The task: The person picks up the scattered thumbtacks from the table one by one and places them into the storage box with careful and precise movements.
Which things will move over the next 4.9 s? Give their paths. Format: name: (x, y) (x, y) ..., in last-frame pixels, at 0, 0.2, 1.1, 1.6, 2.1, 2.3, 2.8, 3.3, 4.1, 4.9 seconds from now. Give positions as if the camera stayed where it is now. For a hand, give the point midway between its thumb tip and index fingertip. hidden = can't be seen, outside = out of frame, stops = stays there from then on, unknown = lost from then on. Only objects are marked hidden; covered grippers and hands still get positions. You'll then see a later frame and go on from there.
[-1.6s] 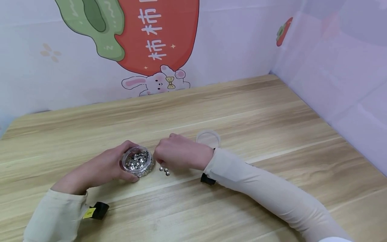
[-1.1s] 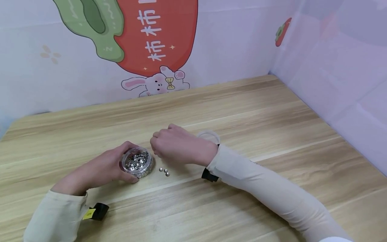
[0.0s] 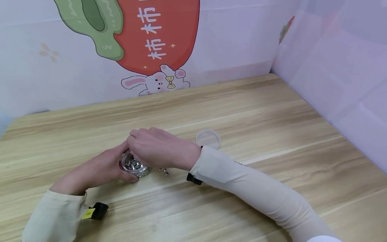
right hand: (130, 151) (125, 151) (115, 160) (145, 161) (167, 174) (168, 174) (165, 173) (158, 163) (127, 154) (119, 158)

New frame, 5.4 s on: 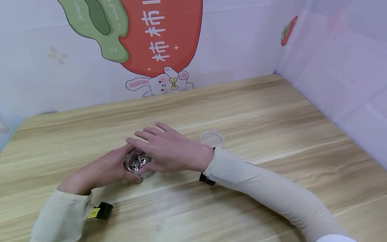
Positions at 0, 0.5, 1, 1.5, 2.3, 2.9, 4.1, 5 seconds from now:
right hand: (131, 159) (155, 165) (166, 169) (165, 158) (133, 156) (125, 155) (147, 155) (161, 171)

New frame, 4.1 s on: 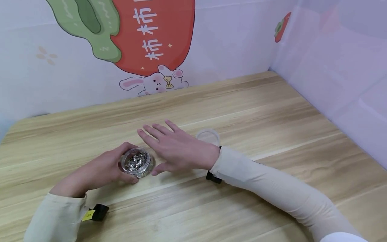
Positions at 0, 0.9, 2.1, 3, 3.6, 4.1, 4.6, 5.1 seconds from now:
clear round box of thumbtacks: (137, 163) (137, 163) (137, 163) (137, 163) (134, 164) (156, 158) (182, 155) (184, 152)
left hand: (136, 166) (135, 166) (135, 166) (136, 164) (135, 167) (155, 162) (179, 160) (183, 157)
right hand: (141, 154) (156, 171) (141, 154) (114, 159) (138, 150) (192, 145) (199, 142) (191, 139)

